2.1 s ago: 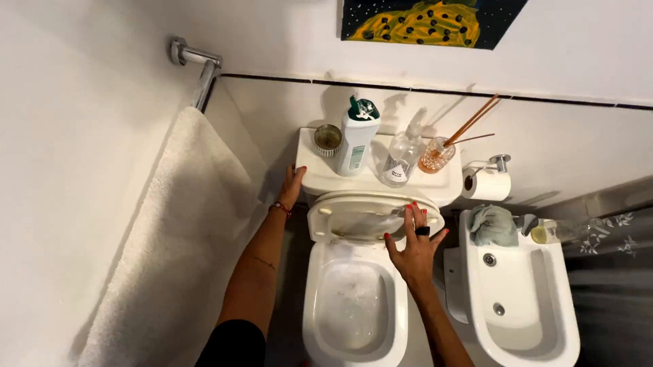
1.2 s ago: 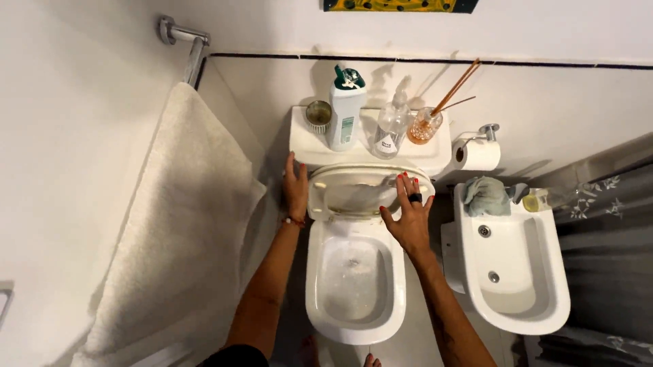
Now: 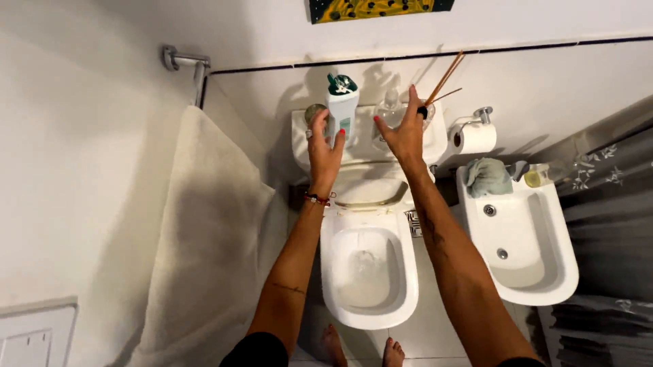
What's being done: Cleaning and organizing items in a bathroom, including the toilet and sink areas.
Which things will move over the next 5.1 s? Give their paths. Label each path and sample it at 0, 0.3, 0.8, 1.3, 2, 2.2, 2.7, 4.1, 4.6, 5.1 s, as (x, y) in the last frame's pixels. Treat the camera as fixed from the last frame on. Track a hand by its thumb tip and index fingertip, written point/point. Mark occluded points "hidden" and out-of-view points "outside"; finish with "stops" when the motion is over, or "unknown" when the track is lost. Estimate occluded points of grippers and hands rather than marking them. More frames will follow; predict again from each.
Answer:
clear plastic spray bottle: (388, 118) (387, 115) (469, 155) (644, 300) outside outside outside outside outside outside
left hand: (341, 134)/(327, 112) (338, 134)/(325, 111) (412, 164)/(412, 142) (627, 271)/(643, 251) unknown
right hand: (374, 120)/(411, 87) (369, 116)/(404, 79) (439, 166)/(496, 124) (625, 294)/outside unknown

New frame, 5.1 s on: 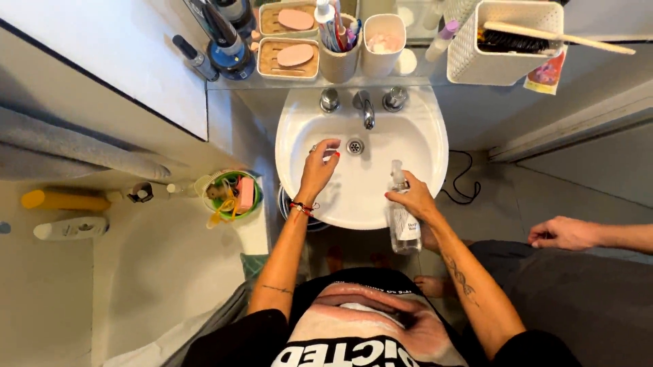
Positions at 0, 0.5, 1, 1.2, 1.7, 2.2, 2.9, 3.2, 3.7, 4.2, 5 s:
clear plastic spray bottle: (403, 213) (388, 197) (392, 195) (418, 148) (430, 80) (442, 24) (443, 12) stops
white round cotton pad: (406, 61) (406, 61) (406, 61) (406, 61) (406, 61) (406, 61) (406, 61) (406, 51) (407, 48) (404, 61) (409, 118)
left hand: (336, 156)/(339, 142) (336, 156)/(339, 142) (335, 155)/(338, 141) (333, 155)/(337, 142) (329, 152)/(332, 140) (329, 141)/(334, 131) (330, 121)/(332, 109) (328, 118)/(331, 105) (329, 114)/(331, 103) (334, 99)/(330, 100) (338, 96)/(330, 104)
right hand: (386, 199)/(393, 177) (370, 183)/(378, 164) (370, 181)/(388, 155) (409, 135)/(438, 118) (420, 70)/(472, 42) (427, 19)/outside (397, 68)/(399, 60) (395, 69)/(402, 55) (403, 58)/(403, 56) (410, 71)/(410, 68) (409, 122)/(405, 116)

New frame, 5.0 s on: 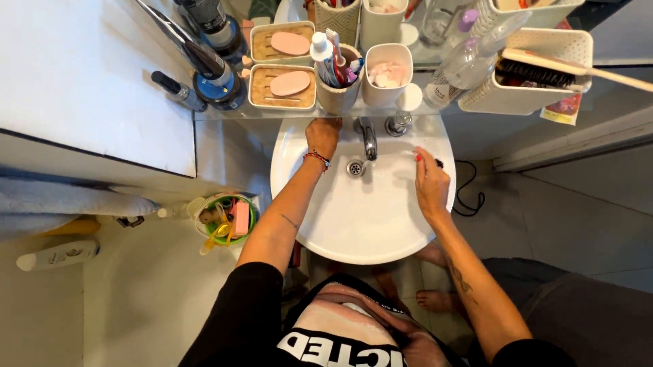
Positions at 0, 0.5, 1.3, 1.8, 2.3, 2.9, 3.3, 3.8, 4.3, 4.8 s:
white round cotton pad: (418, 153) hidden hidden hidden hidden hidden hidden hidden (374, 175) (375, 168)
left hand: (341, 121)/(332, 129) (336, 163)/(317, 149) (327, 199)/(320, 183) (331, 185)/(329, 172) (322, 185)/(320, 173) (325, 182)/(325, 171) (330, 177)/(328, 165) (326, 175)/(325, 163) (322, 180)/(320, 167) (322, 178)/(321, 166)
right hand: (419, 160)/(415, 154) (372, 181)/(368, 172) (331, 197)/(330, 197) (389, 177)/(384, 173) (417, 182)/(409, 179) (321, 226)/(322, 228) (428, 211)/(425, 215) (377, 233)/(371, 231) (372, 190)/(368, 187) (369, 185)/(367, 182)

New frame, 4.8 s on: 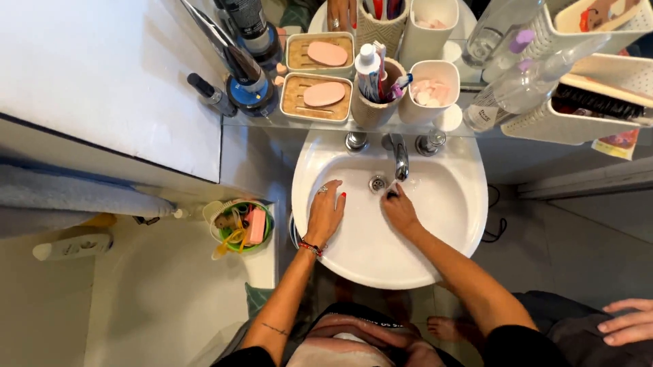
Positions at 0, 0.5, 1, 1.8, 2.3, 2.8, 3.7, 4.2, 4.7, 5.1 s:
left hand: (341, 195)/(341, 182) (334, 192)/(337, 180) (313, 186)/(315, 175) (325, 185)/(328, 173) (338, 186)/(342, 174) (347, 190)/(351, 178) (349, 188)/(354, 175) (346, 189)/(351, 177) (344, 193)/(348, 182) (344, 197)/(348, 187)
right hand: (387, 204)/(385, 201) (322, 198)/(323, 195) (333, 151)/(328, 149) (363, 168)/(355, 166) (394, 177)/(405, 166) (401, 167)/(400, 160) (365, 163)/(364, 147) (381, 166)/(382, 160) (457, 157)/(450, 149) (443, 240)/(437, 241)

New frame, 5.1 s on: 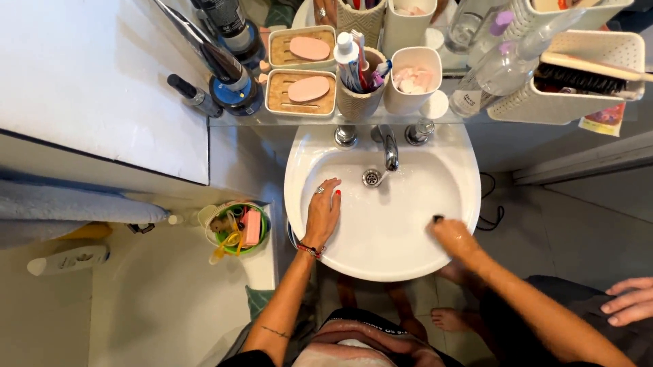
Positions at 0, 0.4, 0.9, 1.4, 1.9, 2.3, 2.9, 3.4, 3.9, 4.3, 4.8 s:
white round cotton pad: hidden hidden hidden hidden (385, 181) (396, 153) (383, 150) hidden hidden hidden (416, 147)
left hand: (336, 193)/(340, 182) (338, 196)/(342, 184) (341, 200)/(345, 189) (353, 198)/(358, 188) (380, 170)/(380, 164) (371, 183)/(373, 174) (350, 188)/(354, 180) (352, 189)/(357, 181) (355, 193)/(360, 186) (363, 197)/(367, 191) (361, 199)/(366, 192)
right hand: (439, 231)/(434, 232) (332, 227)/(328, 227) (371, 262)/(361, 259) (405, 239)/(401, 240) (387, 172)/(388, 170) (403, 165)/(396, 159) (381, 168)/(382, 149) (388, 126)/(386, 135) (388, 136)/(385, 141) (427, 133)/(428, 129) (414, 154)/(412, 155)

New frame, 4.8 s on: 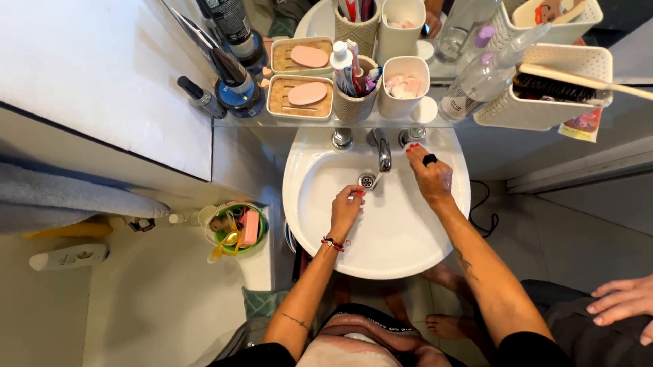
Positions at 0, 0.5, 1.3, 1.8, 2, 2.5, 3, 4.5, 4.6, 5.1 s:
white round cotton pad: (411, 148) hidden hidden hidden hidden hidden hidden (403, 184) (403, 188) (372, 197)
left hand: (358, 197)/(364, 190) (355, 198)/(359, 192) (345, 197)/(349, 191) (328, 195)/(330, 186) (325, 198)/(326, 189) (315, 196)/(316, 187) (316, 196)/(317, 190) (349, 193)/(354, 185) (352, 192)/(357, 184) (372, 201)/(370, 190)
right hand: (409, 155)/(407, 155) (430, 146)/(427, 143) (408, 161)/(408, 161) (355, 156)/(354, 154) (350, 152)/(348, 148) (317, 141)/(311, 135) (326, 201)/(317, 197) (398, 185)/(404, 178) (393, 185)/(400, 179) (373, 201)/(370, 191)

